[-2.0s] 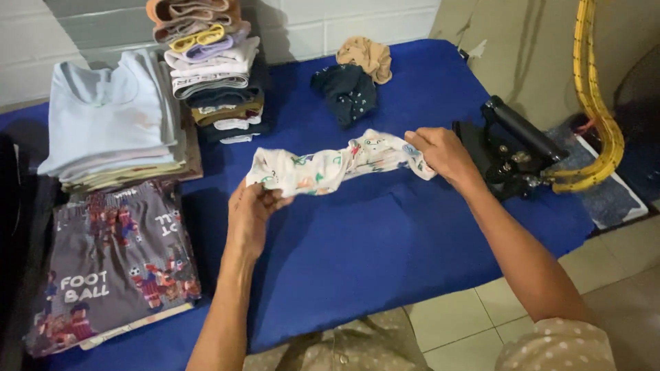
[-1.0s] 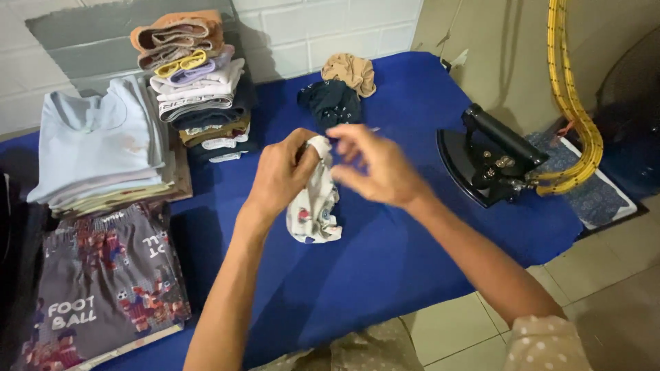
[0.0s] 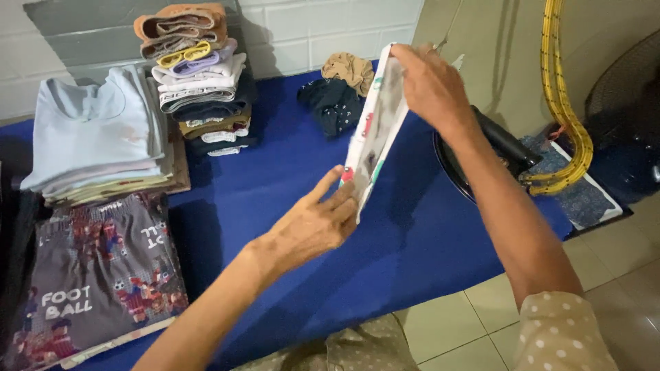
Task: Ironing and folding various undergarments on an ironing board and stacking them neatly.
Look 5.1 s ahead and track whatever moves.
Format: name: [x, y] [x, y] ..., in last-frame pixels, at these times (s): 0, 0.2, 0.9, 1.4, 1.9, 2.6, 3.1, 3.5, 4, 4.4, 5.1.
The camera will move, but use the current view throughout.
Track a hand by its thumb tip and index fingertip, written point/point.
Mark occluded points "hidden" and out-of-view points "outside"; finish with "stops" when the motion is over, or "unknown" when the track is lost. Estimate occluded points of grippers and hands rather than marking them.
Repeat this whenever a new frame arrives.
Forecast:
white vehicle-print underwear: [373, 132] [353, 156] [354, 150] [328, 133] [334, 122] [348, 209] [323, 216] stops
black steam iron with yellow hose: [497, 153] [497, 153] [497, 153] [497, 153] [497, 153] [497, 153] [475, 158] [381, 169] [311, 195] [285, 234] [466, 183]
left hand: [327, 210]/[351, 205] [273, 176]/[276, 161] [277, 114]/[275, 104] [241, 101]/[239, 94] [249, 103]/[258, 95] [301, 277]/[307, 254] [280, 247]/[279, 218] [261, 235]/[255, 206] [254, 234]/[247, 202] [237, 238]/[238, 213] [260, 236]/[262, 215]
right hand: [416, 70]/[393, 64] [431, 86]/[421, 87] [446, 79]/[424, 89] [406, 96]/[417, 95] [416, 86]/[412, 80] [430, 219]/[424, 200] [462, 115]/[480, 137] [366, 145]/[383, 150] [291, 185]/[309, 179] [243, 228]/[260, 219] [442, 145]/[461, 156]

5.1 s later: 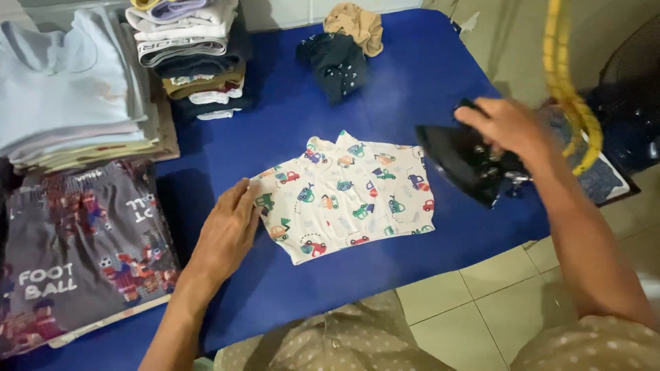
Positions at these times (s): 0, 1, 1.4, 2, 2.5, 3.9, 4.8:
white vehicle-print underwear: [342, 196] [377, 187] [373, 186] [348, 190] [356, 178] outside outside
black steam iron with yellow hose: [476, 157] [496, 147] stops
left hand: [256, 210]/[257, 187] [345, 175]/[350, 160] [358, 200]/[348, 175] [305, 235]/[334, 205] [321, 188]/[328, 186] [287, 159]/[293, 154] [293, 162]/[294, 157]
right hand: [457, 114]/[474, 128] [428, 191]/[438, 196] [420, 169]/[425, 173] [392, 194]/[377, 189] [383, 173]/[384, 172] outside [306, 53]/[319, 49]

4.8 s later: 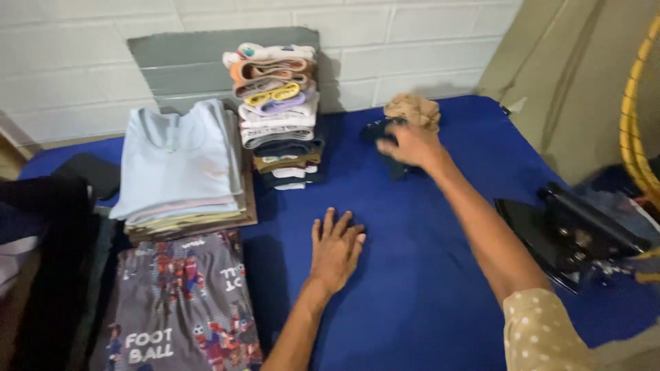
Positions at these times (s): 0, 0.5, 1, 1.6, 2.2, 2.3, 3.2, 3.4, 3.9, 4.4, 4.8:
navy anchor-print underwear: [386, 140] [402, 169] [380, 251] [378, 262] [392, 226] [395, 210] [416, 173] [415, 211] [406, 268] stops
black steam iron with yellow hose: [569, 237] [569, 237] [569, 237] [569, 237] [569, 237] [569, 237] [569, 237] [569, 237] [569, 237] [499, 235] [410, 230]
left hand: [363, 236]/[361, 229] [392, 239]/[374, 193] [363, 247]/[354, 218] [347, 266]/[341, 258] [354, 216]/[350, 217] [348, 200]/[343, 198] [348, 176]/[362, 163] [355, 250]/[369, 249] [367, 304]/[369, 281] [347, 282]/[337, 249] [341, 285]/[337, 252]
right hand: [378, 137]/[388, 133] [458, 144]/[447, 138] [466, 209]/[459, 203] [414, 216]/[412, 213] [494, 197]/[499, 183] [514, 180]/[524, 175] [530, 151]/[523, 148] [510, 224]/[499, 226] [559, 202]/[569, 192] [494, 202]/[498, 204] [389, 204]/[403, 199]

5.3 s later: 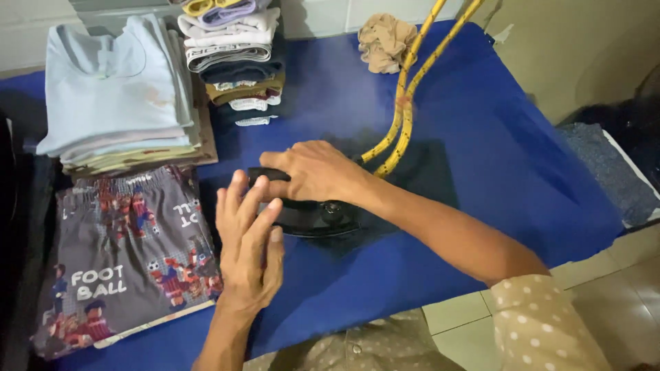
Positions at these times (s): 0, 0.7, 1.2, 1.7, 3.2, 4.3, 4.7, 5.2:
navy anchor-print underwear: [397, 201] [397, 201] [382, 186] [414, 186] [368, 180] [420, 147] [400, 216] [429, 193]
black steam iron with yellow hose: [315, 209] [519, 176] [547, 166] stops
left hand: [272, 231]/[278, 203] [303, 231]/[308, 210] [278, 173]/[269, 168] [328, 137]/[321, 133] [346, 238]/[368, 204] [372, 179]/[383, 167] [359, 258]/[387, 239] [408, 148]/[425, 121]
right hand: [256, 191]/[278, 174] [496, 125]/[515, 131] [345, 245]/[345, 223] [374, 214]/[361, 210] [403, 219]/[399, 199] [409, 173]/[405, 159] [408, 259]/[393, 246] [420, 173]/[422, 163]

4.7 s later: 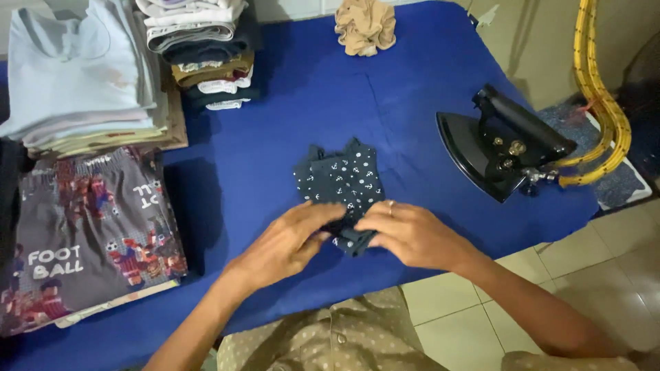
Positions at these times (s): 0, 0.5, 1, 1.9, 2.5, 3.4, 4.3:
navy anchor-print underwear: [339, 189] [353, 163] [344, 133] [343, 137] [334, 167] [336, 197] [355, 180]
left hand: [320, 237]/[346, 218] [357, 123]/[371, 94] [264, 65]/[292, 54] [238, 54]/[246, 54] [261, 221]/[273, 219] [246, 268]/[278, 242] [409, 232]/[415, 231]
right hand: [370, 239]/[356, 226] [372, 148]/[378, 141] [430, 101]/[411, 94] [443, 69]/[427, 56] [421, 185]/[404, 191] [256, 158]/[243, 163] [403, 136]/[409, 134]

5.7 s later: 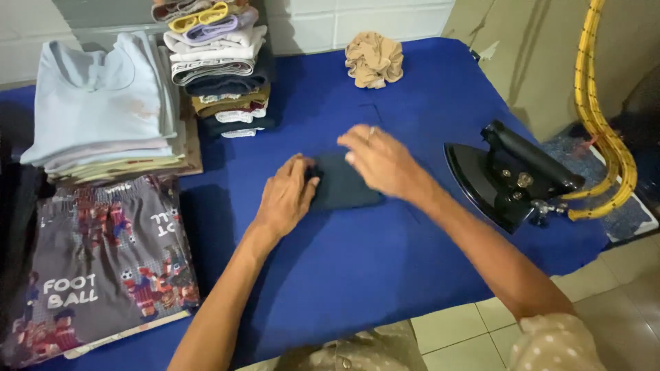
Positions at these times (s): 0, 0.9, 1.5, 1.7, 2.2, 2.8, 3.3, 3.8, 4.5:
navy anchor-print underwear: [343, 182] outside outside outside outside outside hidden hidden hidden
beige underwear: [373, 60] [373, 60] [373, 60] [373, 60] [373, 60] [361, 178] [334, 213] [336, 198] [327, 165]
left hand: [317, 181]/[311, 164] [309, 181]/[312, 170] [307, 184]/[314, 175] [305, 183]/[312, 174] [312, 186]/[316, 176] [323, 183]/[326, 177] [284, 190]/[293, 173] [292, 207]/[291, 190] [317, 220]/[318, 200]
right hand: [346, 158]/[338, 142] outside outside outside [334, 35]/outside [390, 111]/[379, 110] [411, 173]/[402, 167] [408, 164]/[398, 156] [345, 193]/[333, 184]

